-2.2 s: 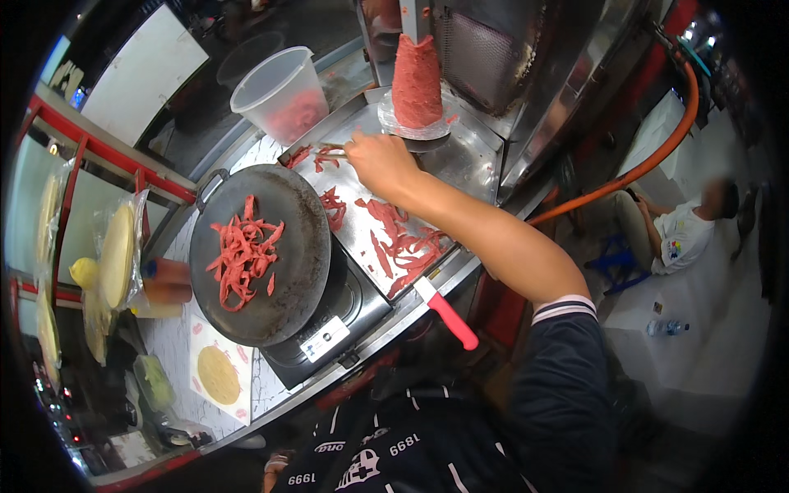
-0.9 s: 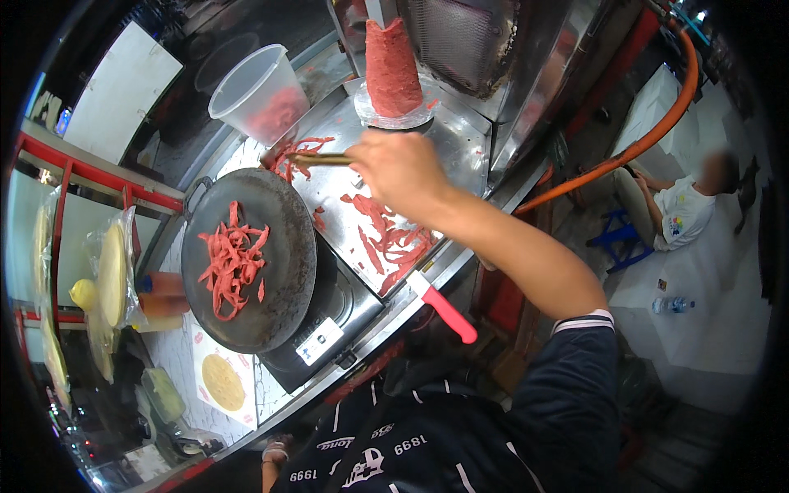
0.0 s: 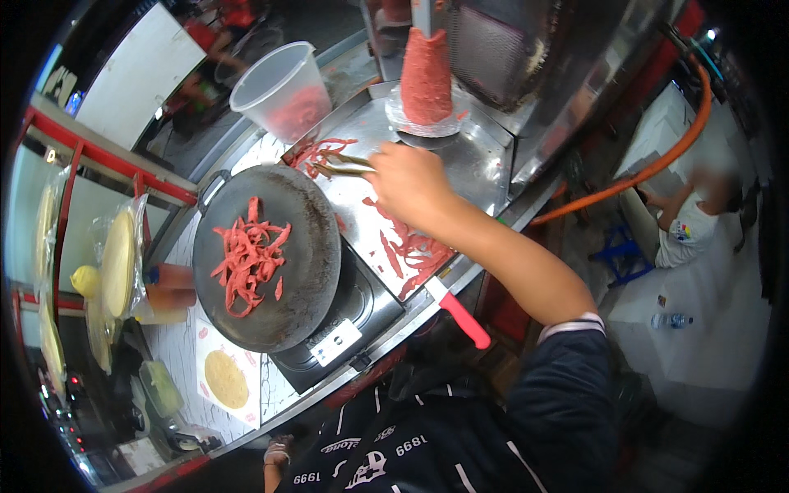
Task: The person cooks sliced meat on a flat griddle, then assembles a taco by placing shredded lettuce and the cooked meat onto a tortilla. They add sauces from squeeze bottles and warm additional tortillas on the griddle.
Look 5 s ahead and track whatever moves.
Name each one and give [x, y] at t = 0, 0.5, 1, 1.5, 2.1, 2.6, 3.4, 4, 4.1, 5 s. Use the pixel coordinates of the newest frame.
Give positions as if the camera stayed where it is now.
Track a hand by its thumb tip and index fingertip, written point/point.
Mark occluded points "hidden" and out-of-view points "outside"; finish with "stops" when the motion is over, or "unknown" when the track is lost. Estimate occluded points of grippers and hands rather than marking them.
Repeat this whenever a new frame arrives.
brass tongs: [354, 165] [356, 230] [269, 247] [310, 286] [343, 220] [381, 202] [385, 259] [286, 236] [283, 251] [272, 300]
large heap of red meat strips: [250, 256] [250, 256] [259, 258] [275, 245] [284, 236] [292, 237] [292, 237] [261, 250] [259, 251] [257, 259]
left hand: [296, 447]/[294, 444] [310, 448]/[313, 444] [315, 444]/[316, 436] [310, 443]/[310, 435] [313, 441]/[313, 433] [316, 435]/[319, 426] [305, 439]/[307, 427] [328, 449]/[328, 434] [331, 451]/[332, 437] [308, 448]/[306, 437]
right hand: [371, 179]/[381, 174] [403, 248]/[395, 221] [297, 260]/[291, 243] [338, 308]/[334, 289] [385, 253]/[378, 229] [432, 240]/[429, 216] [412, 296]/[420, 272] [313, 260]/[307, 237] [313, 265]/[306, 240] [300, 313]/[297, 294]

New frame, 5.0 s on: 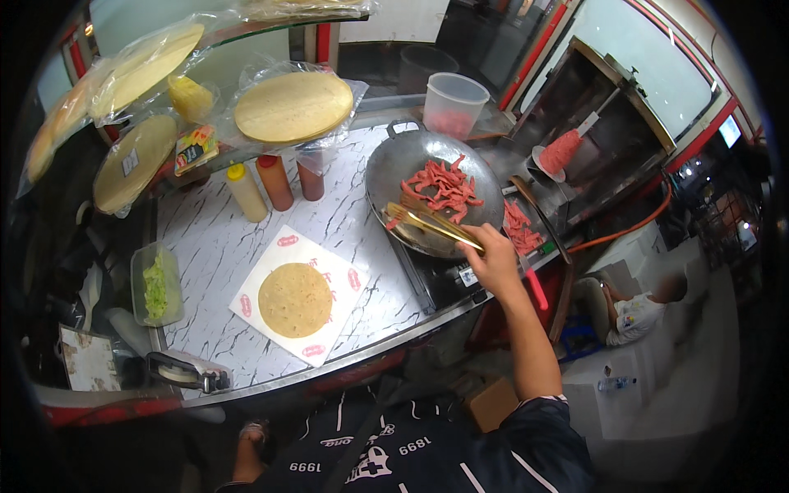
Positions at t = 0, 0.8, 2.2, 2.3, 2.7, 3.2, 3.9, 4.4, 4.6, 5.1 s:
brass tongs: [438, 224] [475, 190] [500, 233] [486, 235] [436, 251] [366, 310] [320, 307] [313, 299] [319, 297] [314, 308]
handful of shredded lettuce: hidden hidden [159, 276] [158, 275] [189, 275] [299, 306] [290, 299] [293, 294] stops
left hand: [269, 434]/[267, 422] [275, 429]/[274, 416] [145, 274]/[145, 262] [143, 274]/[144, 263] [186, 269]/[184, 263] [287, 307]/[292, 289] [271, 289]/[276, 273] [257, 272]/[262, 259] [176, 258]/[175, 245] [155, 296]/[151, 276]
right hand: [468, 238]/[471, 224] [488, 205]/[490, 193] [519, 277]/[524, 258] [507, 276]/[513, 254] [468, 286]/[469, 259] [396, 332]/[397, 311] [350, 324]/[348, 309] [342, 320]/[339, 300] [343, 318]/[341, 299] [352, 325]/[347, 309]

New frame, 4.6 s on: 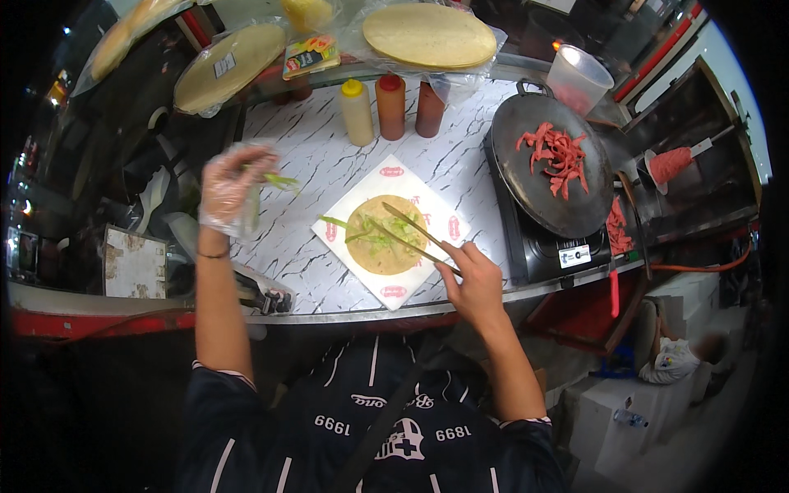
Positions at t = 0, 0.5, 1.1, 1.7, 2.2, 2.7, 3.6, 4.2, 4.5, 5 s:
brass tongs: [417, 238] [406, 248] [460, 264] [408, 235] [432, 222] [453, 234] [592, 177] [600, 169] [556, 160] [608, 200]
large heap of red meat strips: [556, 157] [556, 157] [556, 157] [556, 157] [556, 157] [556, 157] [555, 152] [556, 157] [546, 163] [581, 178]
left hand: [266, 167]/[268, 153] [229, 204]/[228, 183] [339, 231]/[348, 211] [325, 224]/[330, 218] [235, 195]/[234, 181] [365, 241]/[361, 218] [348, 265]/[341, 242] [355, 369]/[357, 369] [333, 381]/[333, 374] [301, 350]/[307, 341]
right hand: [436, 266]/[440, 245] [442, 275]/[441, 257] [482, 281]/[485, 265] [433, 251]/[433, 235] [452, 242]/[454, 228] [476, 263]/[477, 247] [608, 204]/[611, 188] [610, 186]/[611, 175] [576, 178]/[577, 163] [612, 227]/[617, 215]

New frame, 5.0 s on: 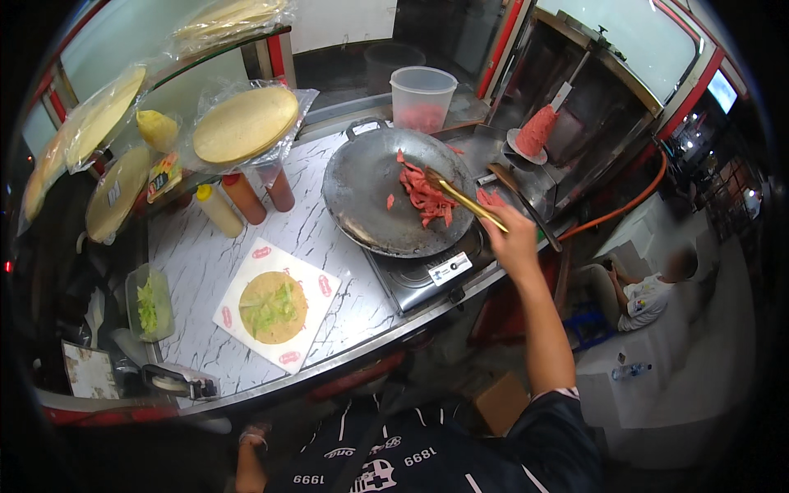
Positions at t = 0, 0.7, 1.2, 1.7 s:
brass tongs: [466, 201] [532, 195] [516, 201] [505, 187]
large heap of red meat strips: [425, 194] [411, 177] stops
loose pile of red meat slices: [492, 202] [492, 202] [508, 218] [516, 218]
left hand: [265, 432]/[268, 422] [281, 415]/[285, 407] [288, 414]/[292, 408] [292, 430]/[295, 426]
right hand: [481, 224]/[483, 210] [545, 212]/[546, 198] [530, 214]/[524, 204] [526, 208]/[522, 191]

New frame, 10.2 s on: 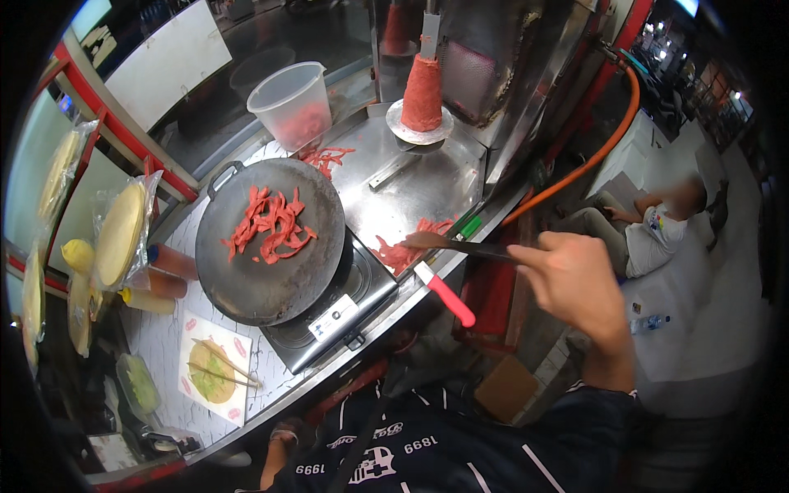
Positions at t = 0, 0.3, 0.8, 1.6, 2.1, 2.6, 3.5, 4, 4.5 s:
brass tongs: [223, 366] [223, 366] [223, 366] [217, 361] [312, 266] [302, 223] [361, 290] [205, 326] [273, 303]
long dark spatula: [475, 249] [423, 240] [417, 200] [239, 274] stops
plastic bag of yellow margarine: [78, 255] [78, 255] [78, 255] [78, 255] [78, 255] [78, 255] [86, 254] [124, 347] [202, 335]
right hand: [520, 266]/[510, 243] [500, 261]/[489, 240] [474, 244]/[476, 224] [260, 374]/[262, 358] [356, 275]/[371, 253] [362, 239]/[365, 220] [418, 320]/[428, 295] [283, 352]/[273, 316] [343, 331]/[329, 308]

